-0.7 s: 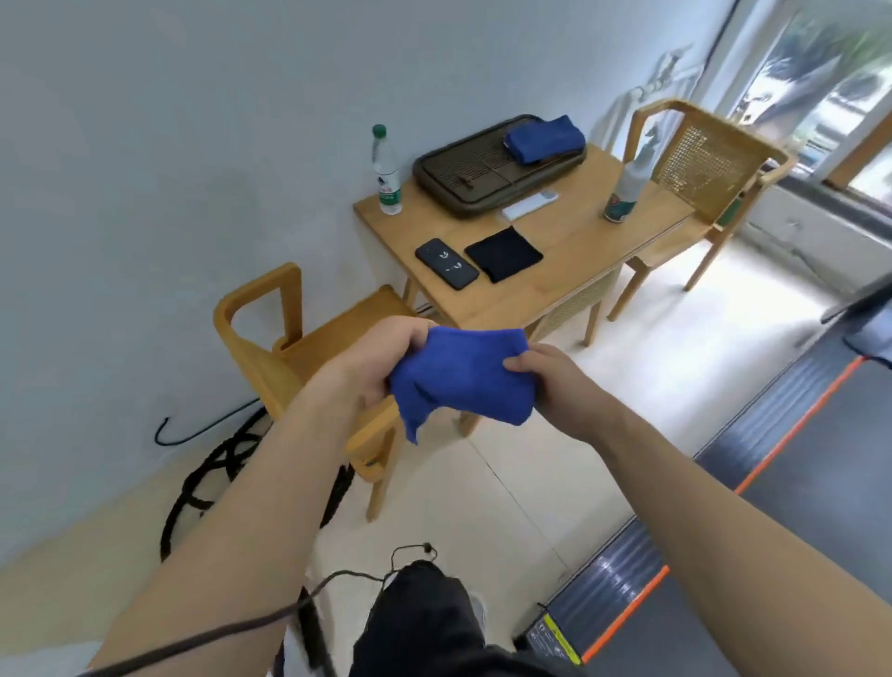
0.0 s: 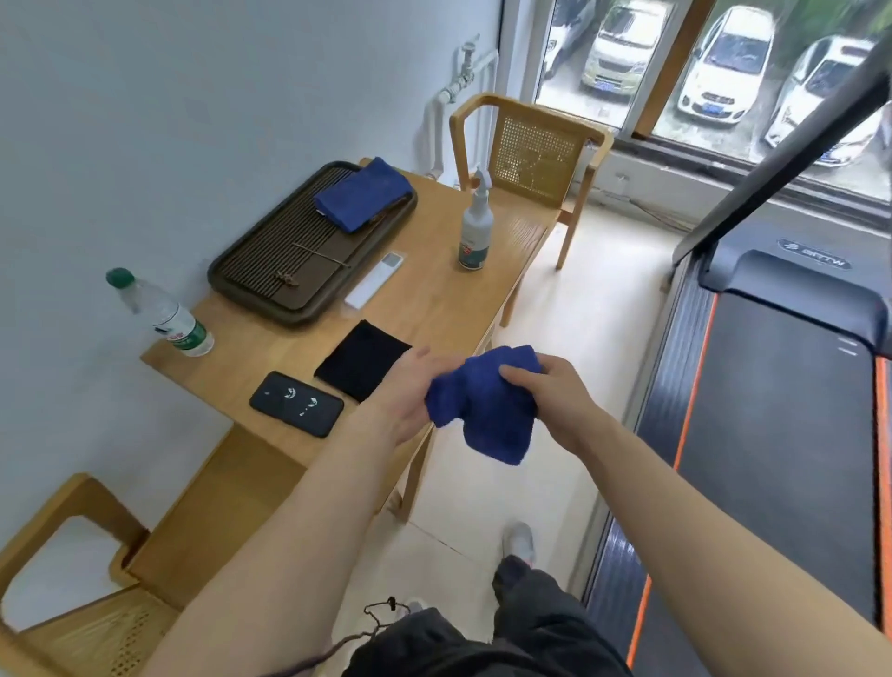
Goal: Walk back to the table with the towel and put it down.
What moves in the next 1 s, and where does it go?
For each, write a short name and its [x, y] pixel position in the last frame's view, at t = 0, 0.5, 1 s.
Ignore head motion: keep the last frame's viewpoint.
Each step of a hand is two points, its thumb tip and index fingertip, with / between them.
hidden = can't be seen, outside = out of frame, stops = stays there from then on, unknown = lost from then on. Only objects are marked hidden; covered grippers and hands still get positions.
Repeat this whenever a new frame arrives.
blue towel: [488, 401] [487, 303] [446, 301]
left hand: [466, 360]/[450, 349] [467, 292]/[440, 278] [425, 320]/[420, 325]
right hand: [503, 370]/[496, 368] [511, 296]/[493, 276] [450, 283]/[462, 283]

